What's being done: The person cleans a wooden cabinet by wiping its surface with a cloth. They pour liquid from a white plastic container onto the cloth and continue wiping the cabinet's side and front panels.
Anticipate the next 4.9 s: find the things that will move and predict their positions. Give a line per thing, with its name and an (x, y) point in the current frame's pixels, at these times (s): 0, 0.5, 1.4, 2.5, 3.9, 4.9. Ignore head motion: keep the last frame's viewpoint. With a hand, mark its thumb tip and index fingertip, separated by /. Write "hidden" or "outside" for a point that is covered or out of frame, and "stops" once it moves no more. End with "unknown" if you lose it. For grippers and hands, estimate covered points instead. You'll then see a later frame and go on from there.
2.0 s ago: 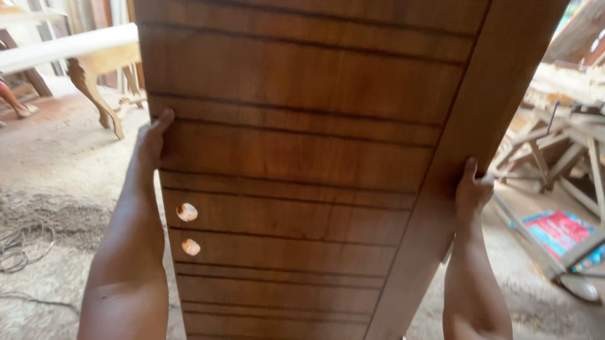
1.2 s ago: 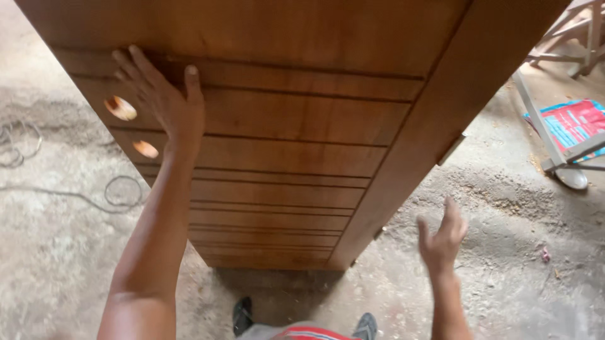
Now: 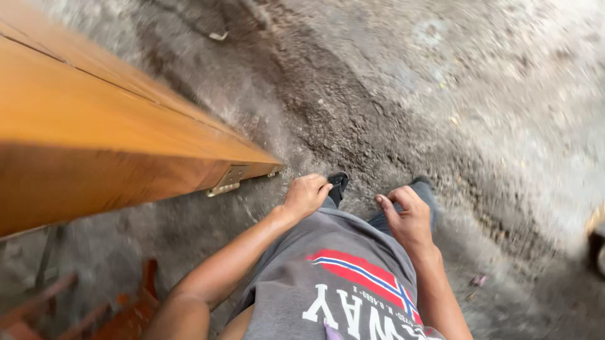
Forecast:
left hand: (330, 186)/(325, 186) (414, 148)/(403, 130) (348, 136)/(338, 139) (367, 124)/(361, 129) (353, 121)/(337, 126) (346, 106)/(326, 109)
right hand: (379, 198)/(389, 200) (449, 131)/(451, 126) (305, 111)/(308, 109) (250, 146)/(232, 129) (344, 117)/(327, 115) (343, 104)/(330, 104)

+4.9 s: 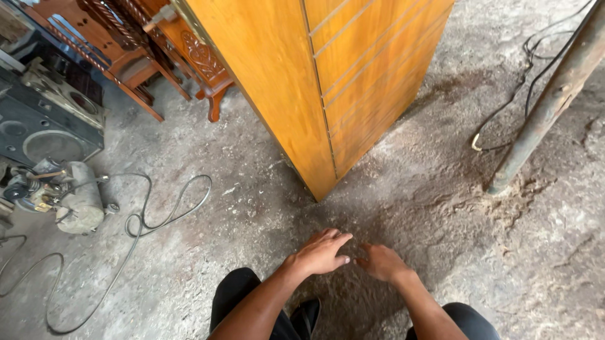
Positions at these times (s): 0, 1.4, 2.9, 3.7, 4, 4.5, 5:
left hand: (347, 260)/(349, 233) (305, 262)/(302, 236) outside outside outside outside outside
right hand: (357, 261)/(361, 244) (327, 270)/(331, 254) (63, 196)/(79, 184) outside outside outside outside

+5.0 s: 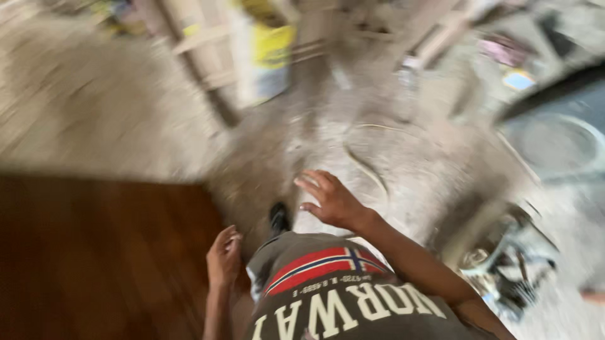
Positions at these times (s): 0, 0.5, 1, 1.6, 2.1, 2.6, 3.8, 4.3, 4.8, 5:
large pink cloth: (501, 48) (501, 48) (501, 48) (501, 48) (514, 50) outside outside outside outside outside
left hand: (238, 234)/(234, 224) (301, 75)/(302, 67) (339, 42)/(334, 38) outside (445, 10)/(435, 9) outside outside outside outside outside
right hand: (303, 206)/(298, 179) (364, 114)/(372, 99) (407, 49)/(411, 42) (471, 42)/(477, 40) (530, 34)/(532, 43) outside outside outside outside outside

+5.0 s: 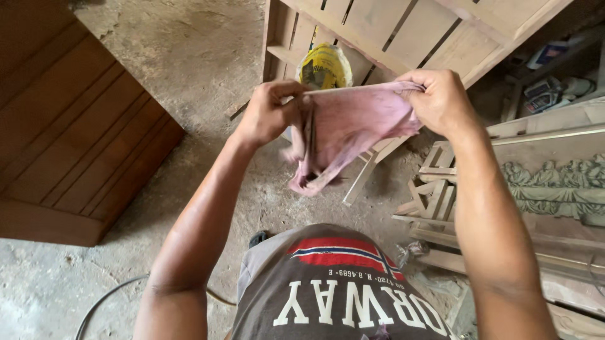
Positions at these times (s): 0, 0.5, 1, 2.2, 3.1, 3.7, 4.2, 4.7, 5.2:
large pink cloth: (348, 127) (343, 101) (325, 149) (249, 132) outside outside outside outside outside
left hand: (306, 100)/(305, 106) (352, 138)/(334, 108) (331, 96)/(334, 99) (226, 135)/(232, 131) outside outside outside outside outside
right hand: (404, 92)/(392, 88) (372, 71)/(369, 68) (345, 103)/(361, 73) (255, 107)/(273, 123) outside outside outside outside outside

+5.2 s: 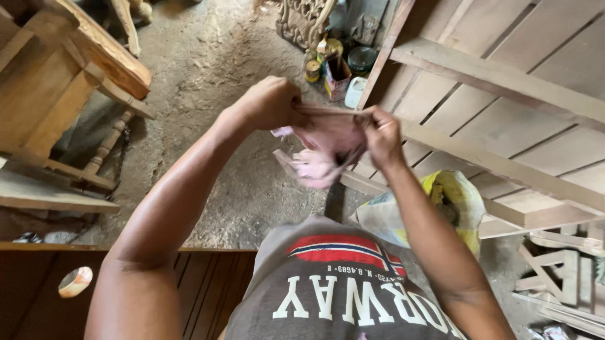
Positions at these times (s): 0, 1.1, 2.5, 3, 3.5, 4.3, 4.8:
large pink cloth: (323, 142) (293, 85) (325, 52) (336, 104) (311, 134) (338, 154) (330, 137)
small pink cloth scrap: hidden hidden hidden (327, 11) (288, 64) (317, 84) (334, 96)
left hand: (305, 105)/(298, 109) outside outside (320, 8)/(319, 9) (277, 61)/(284, 63) (329, 88)/(329, 90) (333, 93)/(335, 98)
right hand: (359, 115)/(358, 122) outside outside (328, 25)/(329, 27) (307, 91)/(309, 93) (339, 105)/(341, 103) (332, 101)/(335, 101)

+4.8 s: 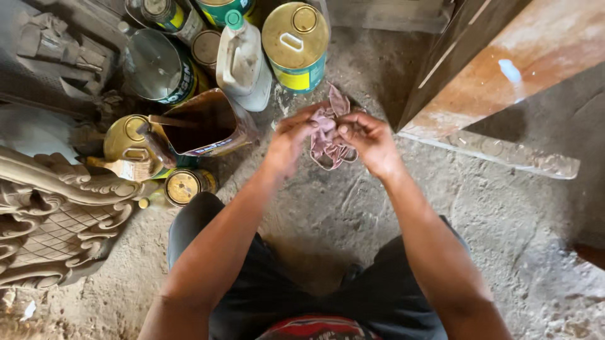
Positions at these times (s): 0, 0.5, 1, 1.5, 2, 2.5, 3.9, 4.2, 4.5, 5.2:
large pink cloth: (331, 140) (334, 126) (334, 126) (334, 126) (334, 126) (334, 126) hidden hidden hidden hidden
small pink cloth scrap: (321, 120) (349, 120) (382, 116) (409, 108) outside hidden hidden hidden hidden hidden
white plastic jug with green cap: (243, 64) (243, 64) (250, 61) (265, 47) outside hidden hidden hidden hidden hidden
left hand: (314, 126)/(329, 118) (296, 118)/(300, 103) (232, 29)/(223, 33) outside outside unknown
right hand: (340, 125)/(334, 118) (354, 120)/(353, 113) (387, 114)/(384, 105) (414, 110)/(414, 102) outside unknown

